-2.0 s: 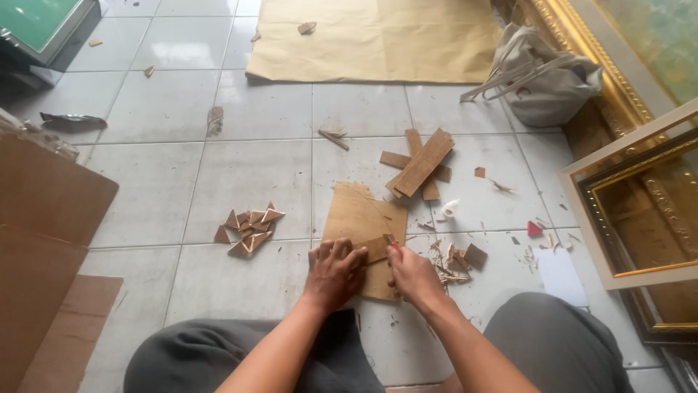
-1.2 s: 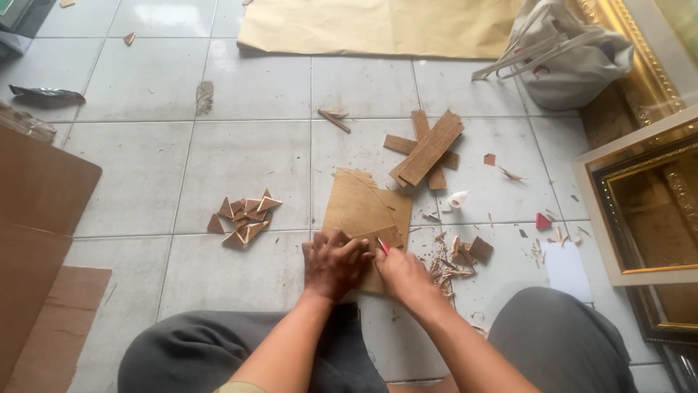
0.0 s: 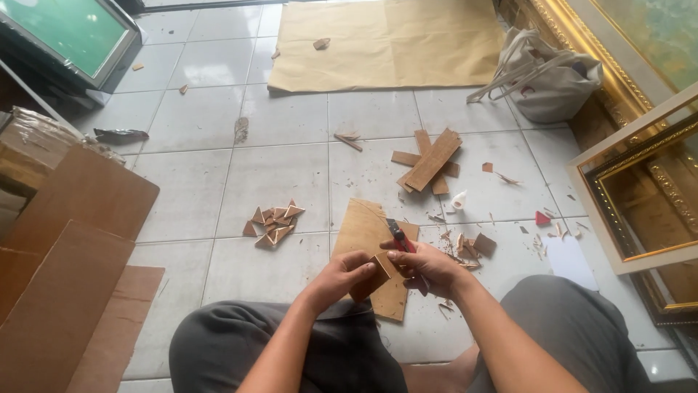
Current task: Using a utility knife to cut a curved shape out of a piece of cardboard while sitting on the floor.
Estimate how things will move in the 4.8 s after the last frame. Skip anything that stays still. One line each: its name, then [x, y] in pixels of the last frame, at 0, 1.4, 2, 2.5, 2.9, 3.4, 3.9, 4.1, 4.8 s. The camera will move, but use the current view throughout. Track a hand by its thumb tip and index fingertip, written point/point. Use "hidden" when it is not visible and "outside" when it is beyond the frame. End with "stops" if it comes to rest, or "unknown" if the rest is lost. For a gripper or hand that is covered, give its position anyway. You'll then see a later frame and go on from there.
red utility knife: [404, 242] [403, 237] [414, 243] [383, 247] [384, 253] [404, 258] [435, 243] [435, 235] [419, 234]
brown wooden strip: [368, 283] [355, 261] [357, 270] [339, 262] [325, 257] [318, 282] [349, 285] stops
small wooden triangle: [386, 265] [378, 255] [374, 250] [370, 248] [370, 247] [373, 250] [402, 251] [406, 244] [395, 243]
left hand: [375, 266]/[379, 269] [377, 258]/[375, 255] [366, 257]/[367, 253] [374, 260]/[363, 257] [372, 259]/[362, 256] [371, 257]/[367, 245] [407, 258]/[402, 237] [407, 247]/[401, 230] [394, 243]/[387, 235]
right hand: [386, 256]/[381, 247] [389, 249]/[390, 247] [407, 244]/[407, 256] [378, 250]/[390, 263] [380, 254]/[393, 272] [408, 262]/[412, 285] [421, 256]/[427, 259] [423, 246]/[430, 251] [405, 244]/[406, 243]

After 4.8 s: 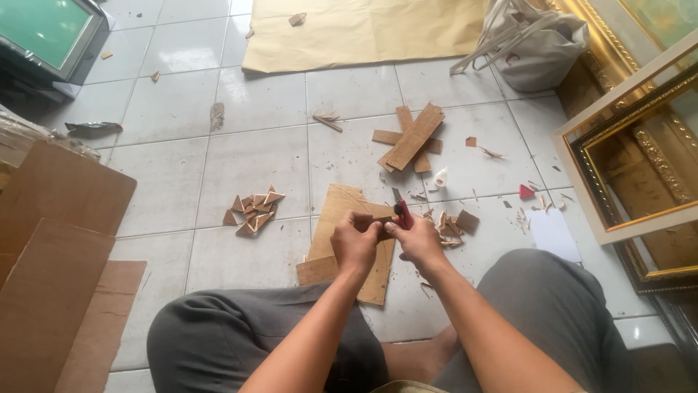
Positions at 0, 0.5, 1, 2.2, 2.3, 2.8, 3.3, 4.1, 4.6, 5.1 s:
red utility knife: [402, 213] [385, 223] [383, 228] [444, 199] [458, 206] [395, 214] [405, 239] [386, 228] [375, 225] [369, 229]
small wooden offcut: hidden hidden hidden [419, 213] [425, 217] [451, 239] stops
small wooden triangle: [378, 224] [365, 238] [367, 244] [348, 231] [347, 230] [366, 239] [367, 246] [351, 233] [363, 232] [360, 227]
left hand: [377, 224]/[370, 216] [363, 233]/[362, 225] [377, 263]/[369, 231] [347, 233]/[346, 222] [347, 236]/[343, 221] [365, 246]/[365, 234] [363, 248]/[365, 238] [340, 238]/[335, 230] [352, 243]/[356, 238] [355, 235]/[353, 234]
right hand: [388, 225]/[390, 224] [370, 234]/[381, 237] [372, 241]/[382, 243] [418, 210]/[426, 215] [432, 224]/[440, 225] [370, 229]/[379, 223] [392, 211]/[395, 219] [379, 229]/[379, 241] [367, 231]/[374, 244] [366, 234]/[379, 243]

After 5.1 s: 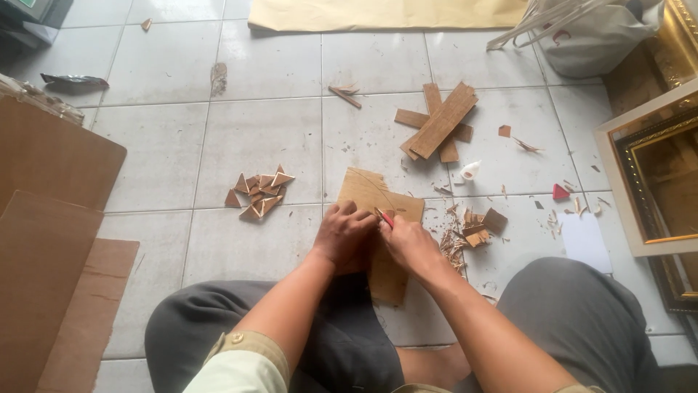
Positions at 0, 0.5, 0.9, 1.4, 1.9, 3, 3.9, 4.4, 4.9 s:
red utility knife: [386, 219] [398, 240] [409, 240] [406, 222] [396, 219] [400, 235] [420, 222] [401, 218] [387, 237]
small wooden triangle: [376, 216] [381, 221] [382, 218] [387, 223] [386, 216] [390, 221] [373, 236] [376, 231] [369, 236]
left hand: [370, 225]/[368, 224] [370, 225]/[365, 222] [367, 222]/[371, 214] [378, 227]/[382, 225] [372, 238]/[377, 226] [364, 240]/[379, 226] [372, 230]/[376, 233] [376, 237]/[373, 230] [363, 230]/[364, 231]
right hand: [383, 225]/[395, 235] [391, 245]/[405, 262] [410, 240]/[410, 263] [399, 227]/[403, 245] [391, 225]/[398, 238] [392, 239]/[401, 255] [404, 236]/[411, 235] [387, 231]/[389, 229] [380, 239]/[393, 259]

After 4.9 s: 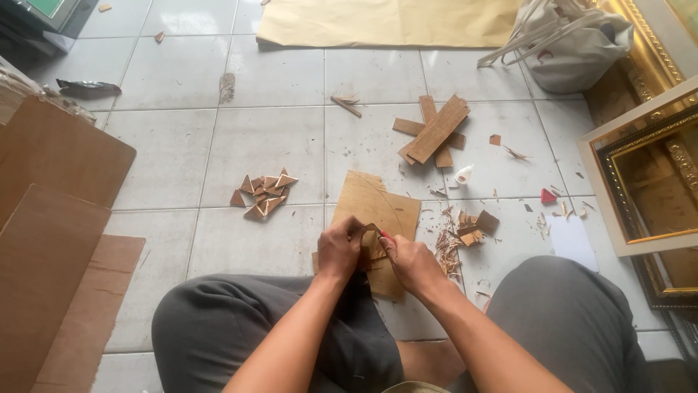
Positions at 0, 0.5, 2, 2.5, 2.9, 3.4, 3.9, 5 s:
red utility knife: [386, 237] [386, 237] [398, 222] [393, 249] [389, 248] [388, 246] [382, 242] [413, 238]
small wooden triangle: [369, 236] [369, 236] [380, 239] [365, 234] [365, 233] [365, 233] [364, 234] [389, 245]
left hand: [363, 230]/[364, 231] [363, 231]/[363, 232] [381, 238]/[378, 260] [361, 234]/[356, 242] [361, 233]/[362, 241] [361, 233]/[364, 242] [361, 232]/[362, 240] [388, 240]/[373, 255]
right hand: [380, 238]/[391, 258] [383, 241]/[399, 253] [388, 235]/[389, 242] [383, 247]/[394, 262] [382, 249]/[393, 264] [382, 247]/[397, 263] [375, 244]/[394, 255] [397, 224]/[399, 237]

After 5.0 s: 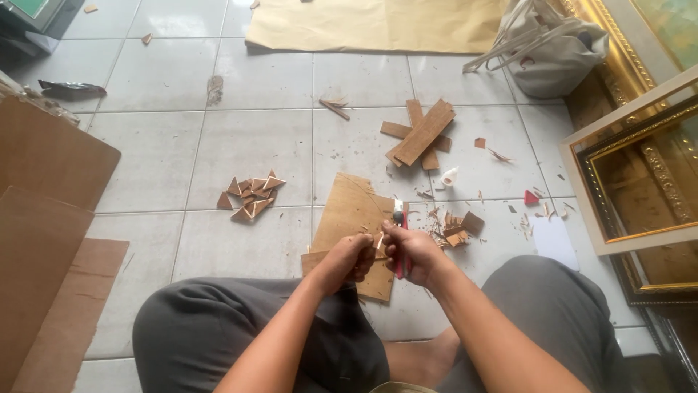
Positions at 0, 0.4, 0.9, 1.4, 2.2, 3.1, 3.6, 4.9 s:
red utility knife: [400, 235] [406, 225] [394, 216] [394, 220] [373, 236] [370, 245] stops
small wooden triangle: [377, 241] [375, 228] [379, 236] [365, 218] [348, 236] stops
left hand: [376, 237]/[361, 252] [369, 226]/[379, 239] [374, 230]/[373, 251] [363, 214]/[373, 221] [344, 233]/[349, 243] [345, 231]/[351, 236] [344, 231]/[351, 236] [341, 227]/[350, 234]
right hand: [385, 221]/[387, 234] [396, 209]/[394, 227] [386, 222]/[388, 229] [373, 223]/[381, 231] [369, 236]/[375, 255] [364, 243]/[375, 260] [358, 242]/[371, 261] [361, 246]/[372, 265]

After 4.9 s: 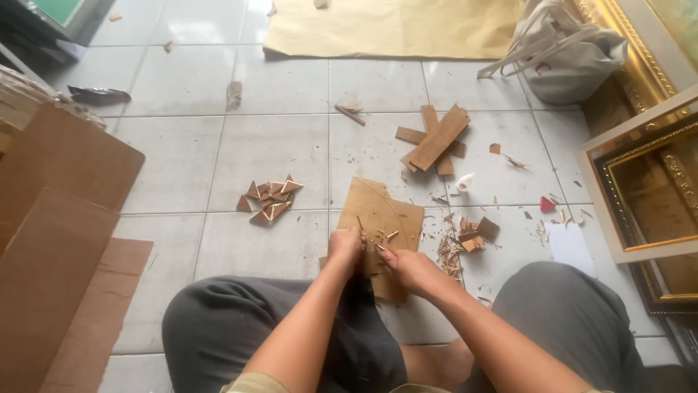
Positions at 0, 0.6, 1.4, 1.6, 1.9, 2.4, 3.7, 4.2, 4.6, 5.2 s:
red utility knife: [383, 251] [407, 230] [420, 228] [410, 240] [403, 242] [404, 244] [397, 237] [384, 245] [392, 241] [406, 244]
small wooden triangle: [362, 237] [385, 251] [337, 212] [291, 217] [278, 217] stops
small wooden triangle: [393, 261] [393, 261] [393, 261] [390, 260] [388, 257] [386, 248] [366, 229] [368, 236] [361, 230] [381, 233]
left hand: [358, 231]/[366, 238] [378, 241]/[375, 261] [341, 213]/[354, 230] [302, 222]/[319, 227] [367, 242]/[366, 238] [379, 259]/[380, 245] [367, 233]/[367, 228] [368, 235]/[368, 232] [359, 233]/[358, 226] [374, 239]/[370, 218]
right hand: [379, 250]/[388, 270] [387, 238]/[391, 249] [403, 232]/[402, 244] [385, 262]/[403, 249] [393, 264]/[400, 255] [398, 259]/[401, 257] [387, 237]/[391, 252] [379, 247]/[395, 262] [394, 239]/[395, 268] [388, 234]/[393, 241]

